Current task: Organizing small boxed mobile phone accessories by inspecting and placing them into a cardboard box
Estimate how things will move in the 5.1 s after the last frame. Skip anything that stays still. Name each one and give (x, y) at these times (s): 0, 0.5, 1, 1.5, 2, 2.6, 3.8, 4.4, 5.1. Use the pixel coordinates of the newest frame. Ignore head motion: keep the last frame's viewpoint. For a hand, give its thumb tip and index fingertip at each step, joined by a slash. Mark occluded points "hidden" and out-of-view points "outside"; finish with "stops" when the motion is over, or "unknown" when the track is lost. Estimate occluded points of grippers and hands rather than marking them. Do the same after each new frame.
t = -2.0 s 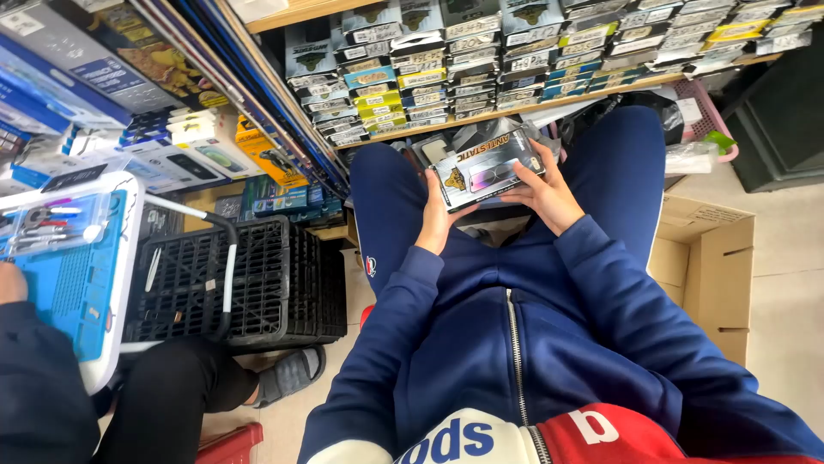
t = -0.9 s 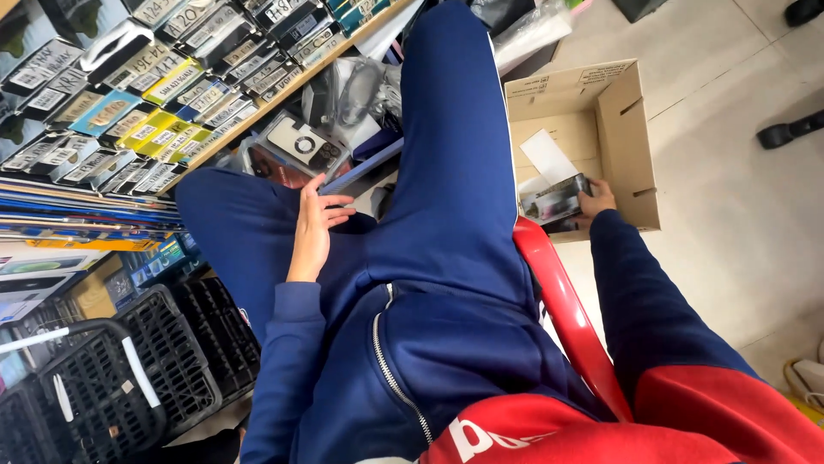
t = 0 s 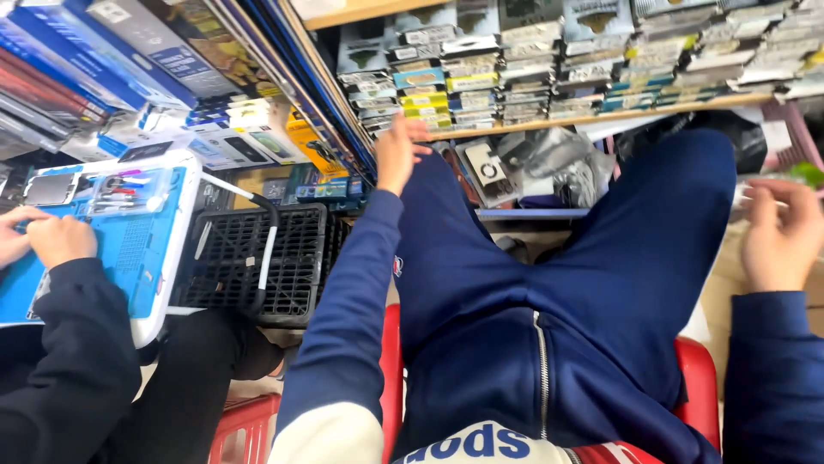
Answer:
silver-blue screen protector box with gold emblem: (363, 57) (353, 62) (350, 70) (349, 79) (471, 166) (577, 162) (773, 272) (727, 362) (737, 369)
stack of white sleeves: hidden hidden hidden hidden hidden hidden (527, 221) (549, 240) (554, 238)
left hand: (397, 112)/(431, 129) (360, 86)/(391, 103) (360, 99)/(371, 105) (357, 115)/(357, 116) (442, 185)/(444, 180) (521, 196)/(524, 195) (539, 199)/(541, 199) (568, 228)/(568, 230) (574, 225)/(573, 229)
right hand: (762, 190)/(756, 187) (542, 219)/(538, 215) (543, 223)/(537, 218) (539, 224)/(535, 220) (524, 180)/(498, 186) (569, 172)/(576, 171) (784, 259)/(781, 265) (745, 363)/(728, 356) (758, 381)/(745, 365)

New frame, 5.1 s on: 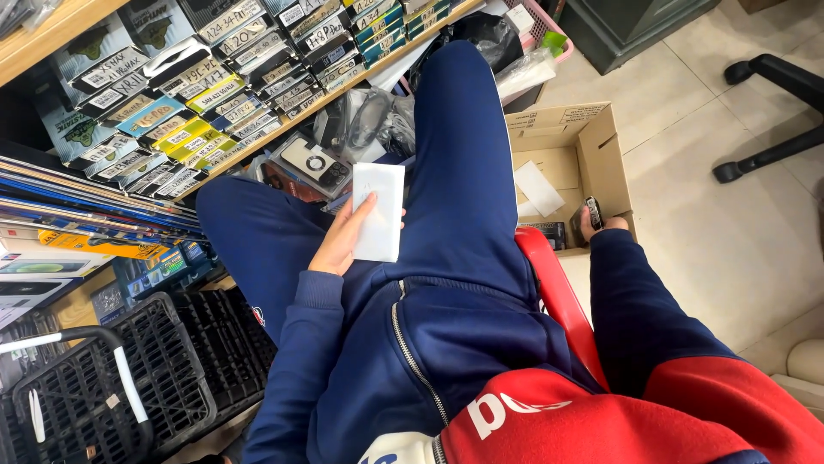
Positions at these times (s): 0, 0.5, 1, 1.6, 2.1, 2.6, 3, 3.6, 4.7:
silver-blue screen protector box with gold emblem: (592, 214) (606, 216) (597, 225) (574, 250) (574, 250) (574, 250) (574, 250) hidden hidden
stack of white sleeves: (377, 211) (376, 210) (347, 205) (325, 197) (323, 202) (334, 204) (333, 201) (327, 204) (343, 208)
left hand: (384, 192)/(391, 193) (370, 196)/(384, 187) (348, 189)/(346, 178) (315, 189)/(317, 178) (314, 191)/(317, 179) (349, 195)/(339, 180) (333, 192)/(334, 179) (321, 192)/(316, 183) (360, 200)/(362, 208)
right hand: (606, 216)/(594, 209) (619, 199)/(603, 195) (609, 90)/(593, 91) (366, 155)/(372, 159) (361, 158)/(360, 158) (366, 153)/(368, 154) (367, 152)/(368, 148) (374, 147)/(374, 140) (371, 154)/(373, 159)

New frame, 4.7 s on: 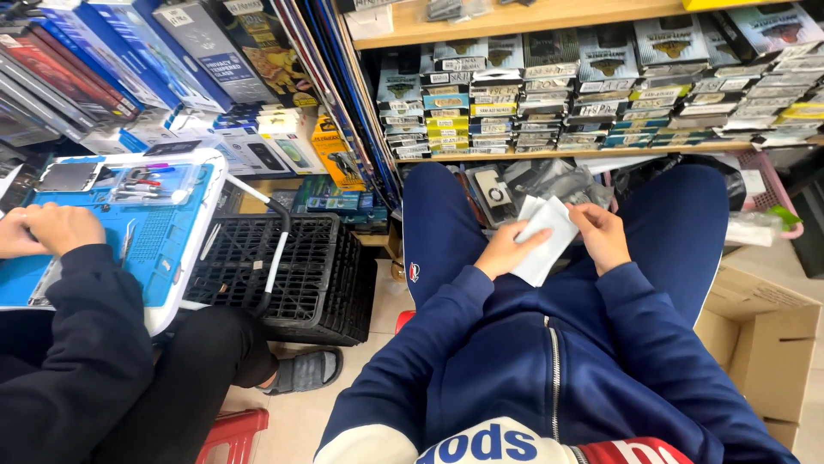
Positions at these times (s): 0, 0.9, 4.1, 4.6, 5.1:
stack of white sleeves: (532, 232) (529, 230) hidden hidden (549, 215)
single white sleeve: (546, 240) (549, 238) hidden hidden (594, 210)

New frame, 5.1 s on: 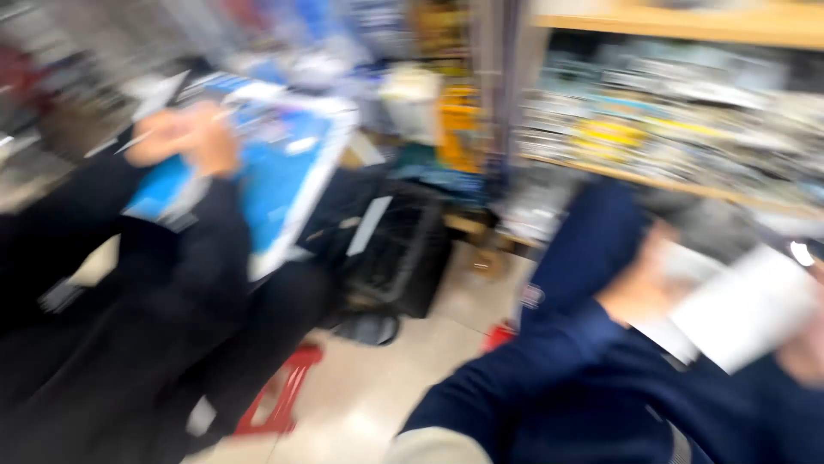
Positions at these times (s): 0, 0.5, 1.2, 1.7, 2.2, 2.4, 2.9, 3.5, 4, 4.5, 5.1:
stack of white sleeves: (676, 290) (659, 314) (653, 312) (659, 309) (651, 313) (647, 314) (648, 312) (655, 304) (646, 300) (659, 318) (653, 316)
single white sleeve: (744, 309) (697, 313) (684, 310) (684, 296) (679, 303) (675, 308) (676, 302) (673, 288) (659, 291) (679, 307) (674, 308)
black screen protector with gold print: hidden (768, 267) (754, 276) (760, 267) (755, 275) (747, 281) (744, 272) (733, 254) (726, 250) (751, 277) (752, 283)
left hand: (693, 295)/(677, 244) (705, 302)/(703, 300) (695, 288)/(692, 284) (693, 278)/(699, 273) (691, 284)/(697, 284) (686, 286)/(689, 287) (690, 280)/(693, 274) (680, 267)/(678, 261) (676, 268)/(670, 258) (699, 282)/(698, 295) (689, 284)/(689, 282)
right hand: (783, 291)/(777, 275) (774, 264)/(761, 265) (781, 273)/(807, 269) (727, 294)/(709, 271) (704, 297)/(694, 270) (762, 284)/(764, 256) (749, 285)/(745, 259) (737, 285)/(709, 270) (712, 295)/(694, 271) (786, 279)/(815, 248) (813, 279)/outside

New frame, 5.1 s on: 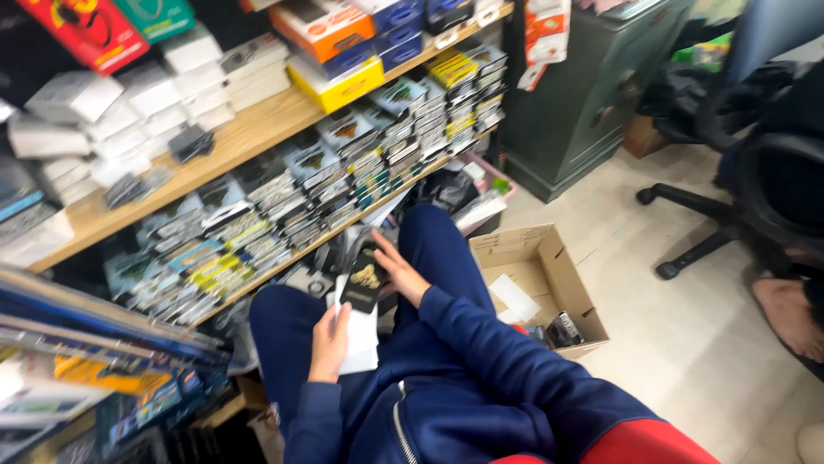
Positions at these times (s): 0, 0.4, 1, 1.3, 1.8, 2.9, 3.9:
single white sleeve: (359, 326) (358, 320) (354, 322) (342, 317) (349, 322) (354, 323) (364, 321)
black screen protector with gold print: (366, 277) (361, 273) (350, 280) (336, 275) (346, 278) (352, 277) (360, 270)
left hand: (346, 308)/(351, 304) (344, 306)/(347, 298) (342, 302)/(345, 295) (326, 303)/(328, 297) (336, 301)/(341, 296) (342, 303)/(347, 299) (354, 305)/(355, 298)
right hand: (371, 254)/(368, 234) (349, 284)/(341, 284) (359, 265)/(351, 254) (348, 293)/(337, 281) (359, 263)/(352, 245) (351, 283)/(340, 269) (368, 265)/(368, 264)

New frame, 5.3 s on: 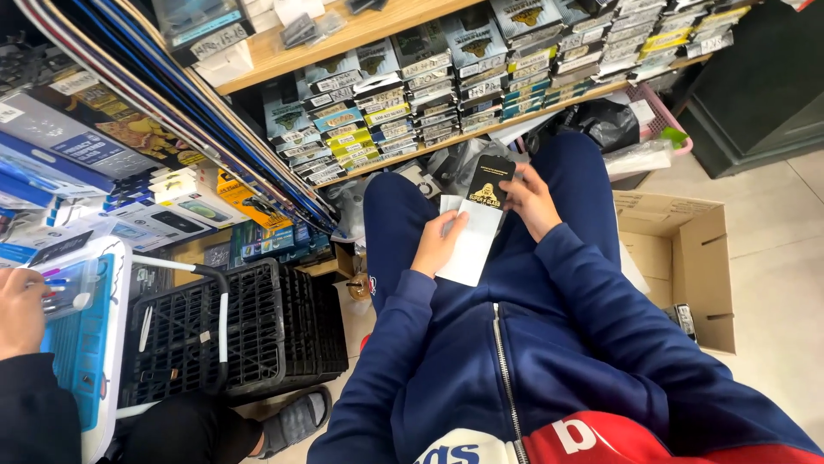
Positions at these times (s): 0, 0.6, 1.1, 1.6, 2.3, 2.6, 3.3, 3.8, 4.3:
stack of white sleeves: (457, 237) (449, 237) (460, 238) (467, 232) (473, 230) (459, 235) (456, 229) (463, 225) (466, 234)
single white sleeve: (471, 244) (462, 244) (512, 185) (686, 275) (675, 312) (692, 313) hidden hidden hidden
black screen protector with gold print: (488, 187) (474, 196) hidden hidden hidden hidden hidden hidden hidden
left hand: (468, 215)/(470, 222) (460, 212)/(463, 214) (459, 211)/(468, 214) (474, 214)/(488, 216) (483, 215)/(495, 217) (461, 217)/(473, 216) (451, 218)/(454, 202) (464, 211)/(461, 203) (473, 217)/(474, 220)
right hand: (500, 183)/(501, 172) (478, 204)/(479, 186) (531, 166)/(539, 146) (709, 270)/(720, 267) (676, 324)/(673, 323) (675, 324)/(680, 324) (498, 180)/(502, 173) (490, 191)/(488, 182) (483, 197)/(483, 198)

